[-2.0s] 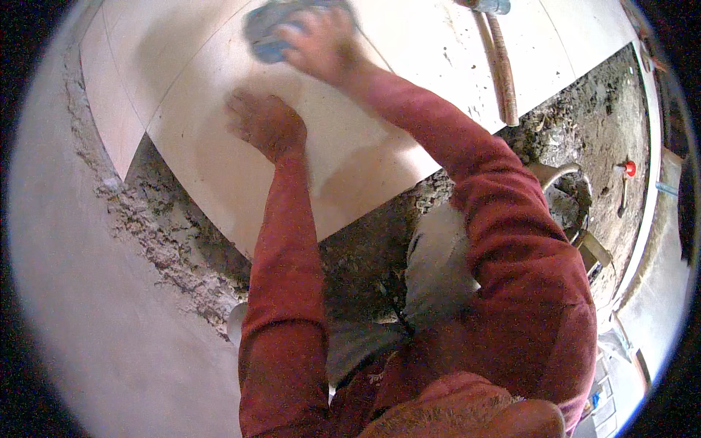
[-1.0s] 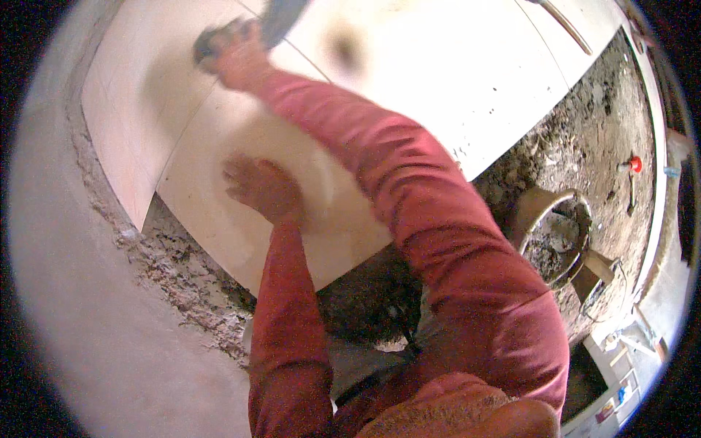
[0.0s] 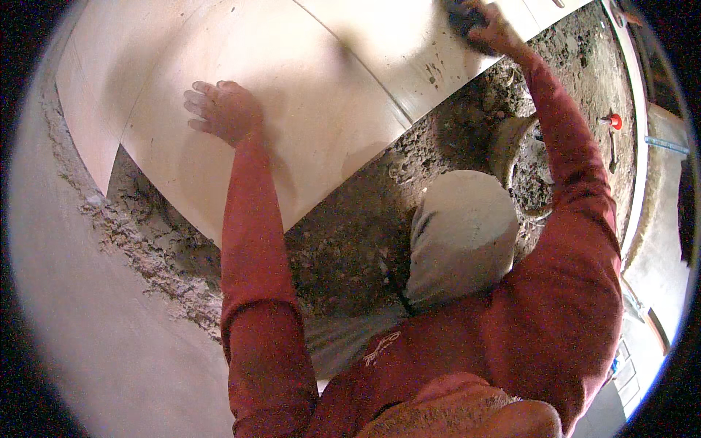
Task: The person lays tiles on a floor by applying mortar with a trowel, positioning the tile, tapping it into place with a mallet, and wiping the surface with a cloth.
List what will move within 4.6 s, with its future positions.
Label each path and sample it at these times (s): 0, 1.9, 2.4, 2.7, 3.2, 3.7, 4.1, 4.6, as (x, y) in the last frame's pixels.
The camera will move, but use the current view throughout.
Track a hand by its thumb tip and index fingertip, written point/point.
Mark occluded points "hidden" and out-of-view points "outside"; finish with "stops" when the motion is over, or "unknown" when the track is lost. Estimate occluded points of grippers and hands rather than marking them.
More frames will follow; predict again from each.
mallet with wooden handle: (559, 3) hidden hidden hidden (549, 45) (425, 63) (352, 53) (347, 100)
left hand: (224, 84)/(196, 85) (224, 90)/(200, 91) (222, 106)/(201, 96) (225, 89)/(210, 84) (399, 97)/(385, 66) (321, 149)/(272, 113) (322, 156)/(264, 119) (320, 158)/(268, 120)

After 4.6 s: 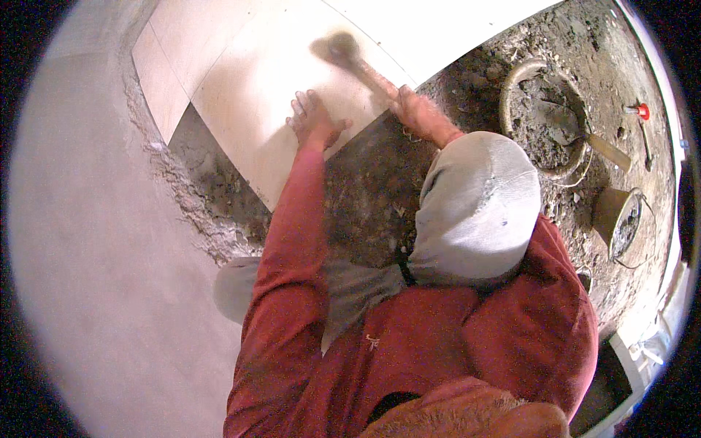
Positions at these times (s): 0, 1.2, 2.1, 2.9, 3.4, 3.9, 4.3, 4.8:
mallet with wooden handle: (370, 74) (401, 60) (355, 48) outside (272, 33) (248, 31) (314, 25) (366, 39)
left hand: (349, 123)/(309, 90) (358, 118)/(317, 89) (355, 118)/(314, 89) (315, 97)/(280, 63) stops
right hand: (387, 94)/(402, 86) (424, 77)/(436, 72) (386, 87)/(399, 76) (326, 13)/(335, 3) (292, 33)/(303, 24) (264, 40)/(273, 27) (327, 29)/(345, 25) (387, 81)/(400, 76)

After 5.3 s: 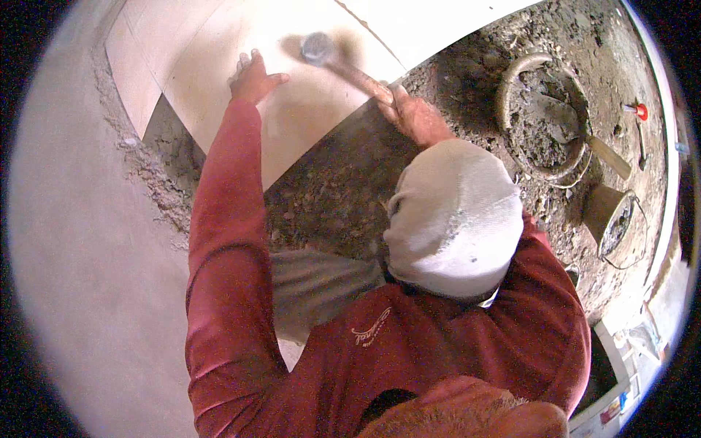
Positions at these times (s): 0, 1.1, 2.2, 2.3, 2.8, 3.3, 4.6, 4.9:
mallet with wooden handle: (353, 74) outside hidden hidden hidden outside outside outside
right hand: (378, 103)/(394, 92) (339, 22)/(360, 17) outside outside outside outside (337, 17)/(353, 6) (360, 22)/(371, 3)

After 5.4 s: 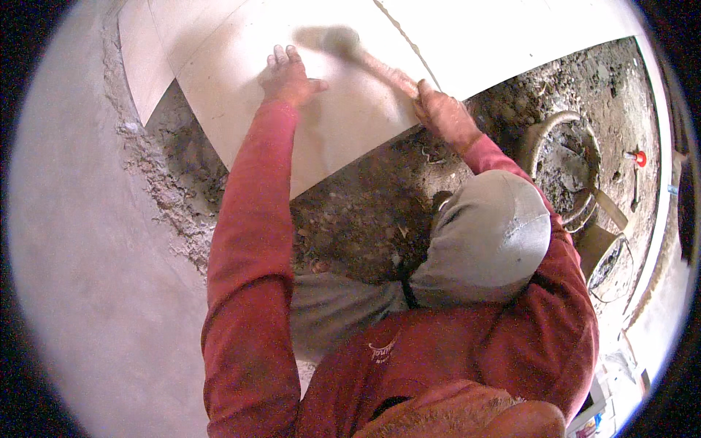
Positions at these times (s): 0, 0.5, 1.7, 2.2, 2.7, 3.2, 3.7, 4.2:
mallet with wooden handle: (378, 68) (397, 67) (406, 82) (543, 59) (549, 8) stops
left hand: (323, 84)/(289, 46) (319, 86)/(286, 46) (316, 83)/(285, 46) (321, 67)/(284, 46) (325, 75)/(286, 51) (329, 75)/(290, 54) (330, 76)/(290, 54) (328, 71)/(290, 51)
right hand: (411, 101)/(422, 87) (428, 117)/(440, 103) (438, 122)/(446, 110) (557, 29)/(568, 29) outside outside (259, 1)/outside outside

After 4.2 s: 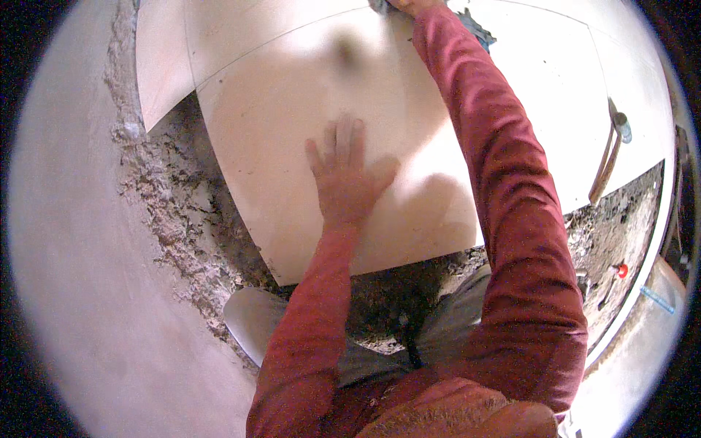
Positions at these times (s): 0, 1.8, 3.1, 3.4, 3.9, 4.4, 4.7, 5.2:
blue-grey cloth: (466, 24) hidden (267, 49) outside (594, 85) (423, 51) (544, 75) (587, 179)
left hand: (394, 163)/(359, 122) (391, 156)/(357, 115) (377, 161)/(347, 125) (383, 163)/(353, 124) (393, 167)/(359, 122) (387, 167)/(356, 122) stops
right hand: outside (447, 17)/outside (244, 99)/(230, 77) outside (588, 76)/(603, 80) (436, 79)/(430, 47) (545, 66)/(564, 64) (593, 159)/(595, 154)

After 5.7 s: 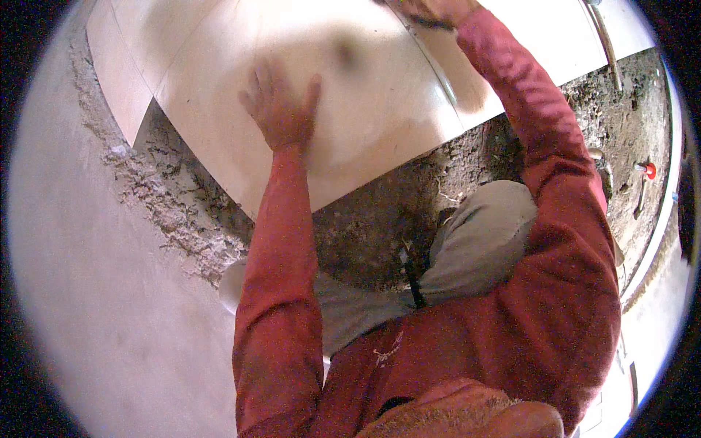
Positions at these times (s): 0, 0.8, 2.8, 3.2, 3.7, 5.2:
blue-grey cloth: (425, 20) outside hidden (410, 5) outside outside
left hand: (318, 79)/(272, 58) (304, 73)/(278, 54) (309, 79)/(282, 56) (305, 80)/(281, 57) (303, 77)/(277, 55) (244, 20)/(217, 9)
right hand: outside outside outside (413, 19)/outside outside (614, 41)/(608, 22)

